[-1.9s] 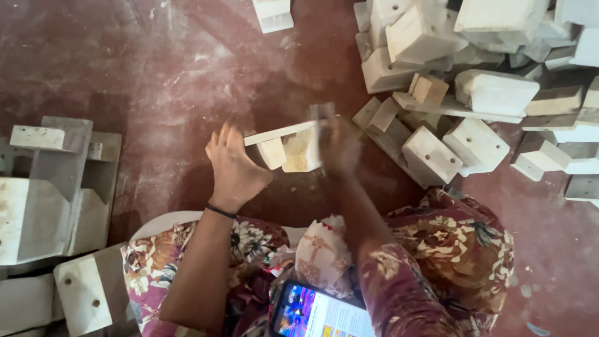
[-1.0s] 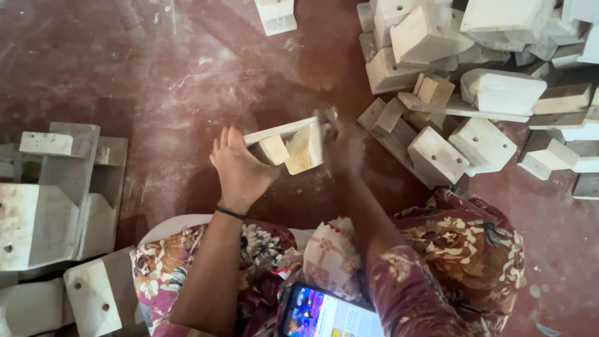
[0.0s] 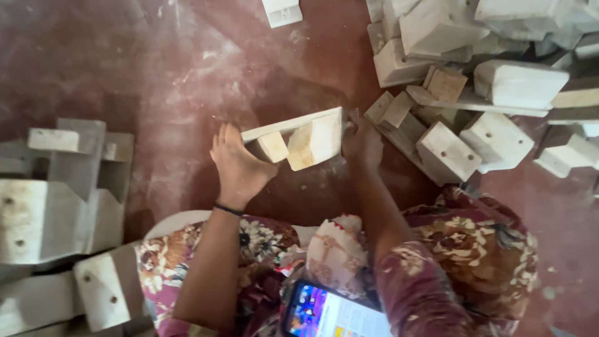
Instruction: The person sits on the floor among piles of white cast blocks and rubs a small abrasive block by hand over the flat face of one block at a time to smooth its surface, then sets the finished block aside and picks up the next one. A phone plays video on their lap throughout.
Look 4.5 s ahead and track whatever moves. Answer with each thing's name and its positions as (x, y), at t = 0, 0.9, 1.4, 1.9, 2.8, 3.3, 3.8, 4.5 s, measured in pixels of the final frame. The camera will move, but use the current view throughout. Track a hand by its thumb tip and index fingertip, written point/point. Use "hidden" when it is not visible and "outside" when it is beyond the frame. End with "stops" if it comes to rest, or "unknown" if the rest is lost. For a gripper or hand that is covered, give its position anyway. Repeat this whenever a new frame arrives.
flat gray abrasive block: (348, 129) (350, 129) (328, 129) (316, 133) (334, 128) (331, 126) (353, 127) (355, 125)
left hand: (279, 155)/(245, 135) (269, 160)/(241, 137) (274, 157)/(251, 136) (267, 164)/(250, 136) (279, 161)/(254, 142) (286, 164)/(259, 136) (293, 164)/(268, 136) (284, 157)/(256, 136)
right hand: (346, 123)/(350, 111) (345, 120)/(350, 114) (334, 126)/(337, 120) (328, 129)/(330, 126) (339, 124)/(340, 120) (332, 116)/(335, 113) (348, 123)/(349, 118) (351, 121)/(356, 126)

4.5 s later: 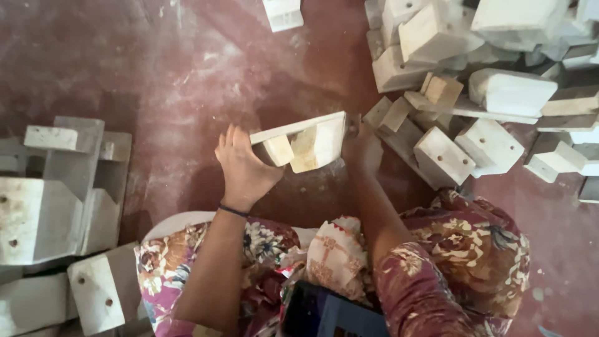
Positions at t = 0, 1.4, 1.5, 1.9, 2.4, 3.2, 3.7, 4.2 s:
white wooden toy truck body with flat base and two blocks: (300, 142) (296, 142) (295, 141) (294, 141) (289, 141) (293, 141) (296, 134) (297, 130)
flat gray abrasive block: (352, 129) (316, 133) (347, 128) (347, 130) (315, 139) (309, 137) (346, 128) (353, 113)
left hand: (282, 159)/(255, 137) (278, 157)/(254, 134) (276, 158)/(251, 136) (275, 158)/(246, 135) (277, 155)/(241, 139) (281, 156)/(247, 137) (286, 150)/(250, 138) (283, 148)/(251, 130)
right hand: (348, 125)/(352, 130) (327, 129)/(331, 124) (344, 127)/(347, 117) (339, 126)/(343, 119) (318, 129)/(325, 129) (318, 134)/(321, 129) (347, 135)/(361, 136) (358, 125)/(357, 125)

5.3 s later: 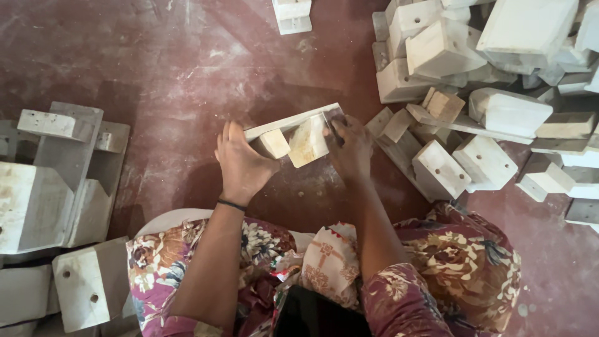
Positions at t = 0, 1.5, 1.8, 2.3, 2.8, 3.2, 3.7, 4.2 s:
flat gray abrasive block: (332, 127) (330, 128) (322, 133) (350, 126) (317, 135) (321, 130) (349, 127) (316, 133)
right hand: (330, 131)/(337, 119) (336, 140)/(327, 126) (330, 144)/(322, 130) (338, 137)/(336, 128) (326, 148)/(323, 143) (327, 143)/(328, 139) (340, 136)/(336, 133) (317, 149)/(320, 144)

